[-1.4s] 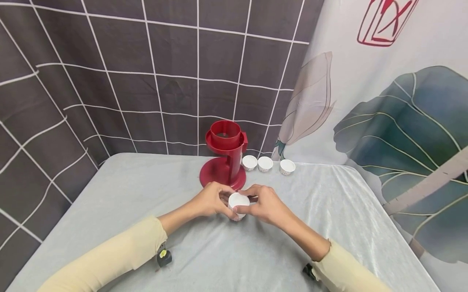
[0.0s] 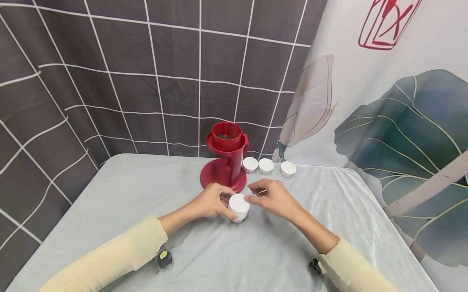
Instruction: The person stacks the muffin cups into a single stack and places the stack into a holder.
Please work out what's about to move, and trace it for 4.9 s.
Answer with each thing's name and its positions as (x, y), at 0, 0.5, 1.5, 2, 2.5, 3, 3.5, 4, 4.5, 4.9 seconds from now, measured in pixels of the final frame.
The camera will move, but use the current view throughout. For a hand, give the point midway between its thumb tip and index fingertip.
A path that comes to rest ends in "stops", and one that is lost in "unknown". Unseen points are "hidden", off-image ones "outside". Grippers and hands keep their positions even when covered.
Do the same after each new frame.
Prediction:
white muffin cup: (288, 170) (288, 170) (287, 167) (288, 168) (288, 168) (288, 169) (284, 170) (274, 175) (261, 181) (246, 190)
right hand: (251, 193) (266, 180) (290, 165) (291, 165) (289, 170) (290, 168) (285, 170) (274, 174) (260, 180) (245, 191)

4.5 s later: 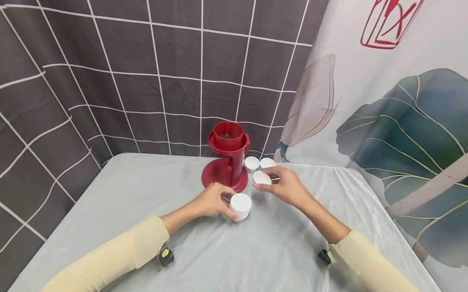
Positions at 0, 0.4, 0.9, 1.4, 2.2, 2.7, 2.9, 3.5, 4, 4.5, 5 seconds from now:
white muffin cup: (262, 180) (248, 190) (242, 201) (241, 202) (241, 202) hidden hidden hidden hidden hidden hidden
right hand: (261, 180) (246, 190) (241, 202) (240, 203) (240, 204) (244, 193) (251, 183) (269, 166) stops

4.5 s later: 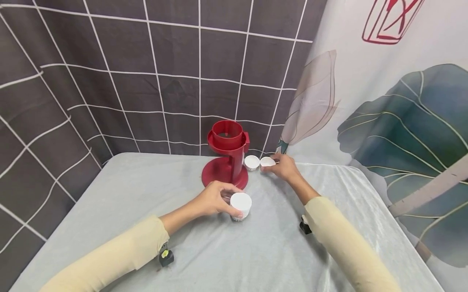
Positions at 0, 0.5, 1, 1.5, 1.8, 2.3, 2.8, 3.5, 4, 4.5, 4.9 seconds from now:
white muffin cup: (268, 164) (272, 165) (273, 166) (269, 170) (266, 172) (261, 178) (252, 183) (243, 197) (241, 201) stops
right hand: (270, 163) (272, 165) (273, 166) (270, 170) (267, 172) (261, 179) (253, 182) (242, 198) (241, 203) stops

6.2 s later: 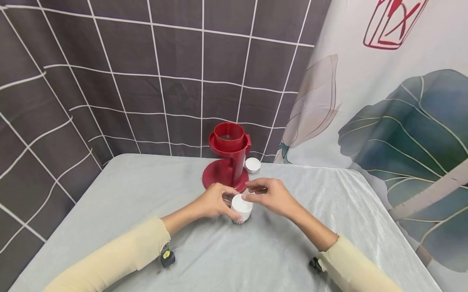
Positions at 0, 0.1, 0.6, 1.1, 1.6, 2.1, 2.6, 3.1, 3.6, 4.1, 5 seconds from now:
white muffin cup: (253, 165) (253, 165) (253, 165) (253, 165) (253, 166) (252, 166) (253, 166) (254, 165) (257, 170) (256, 176) (257, 181)
right hand: (248, 193) (250, 190) (256, 178) (261, 171) (259, 170) (258, 171) (256, 170) (257, 168) (260, 171) (259, 177) (259, 181)

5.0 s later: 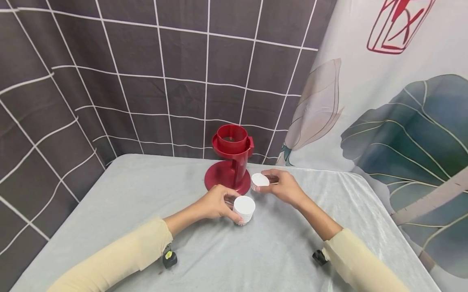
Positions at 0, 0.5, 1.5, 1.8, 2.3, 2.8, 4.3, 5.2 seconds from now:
stack of white muffin cups: (244, 209) (244, 210) (243, 214) (243, 213) (244, 211) (244, 210) (240, 196) (240, 164)
white muffin cup: (260, 182) (256, 188) (247, 203) (245, 204) (245, 205) (245, 205) hidden hidden
left hand: (247, 212) (248, 213) (247, 214) (247, 214) (247, 214) (248, 214) (243, 196) (241, 156)
right hand: (261, 183) (259, 187) (248, 204) (246, 206) (246, 208) (246, 208) (245, 196) (248, 158)

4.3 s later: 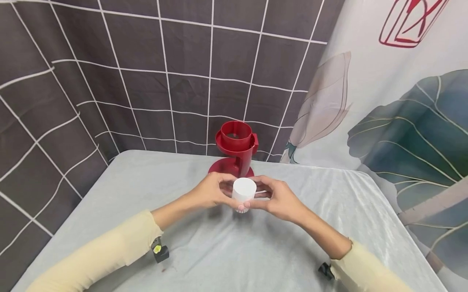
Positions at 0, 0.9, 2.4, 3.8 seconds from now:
stack of white muffin cups: (244, 195) (245, 163) (242, 118) (237, 134)
left hand: (247, 195) (245, 154) (245, 109) (237, 129)
right hand: (249, 194) (253, 156) (249, 110) (243, 130)

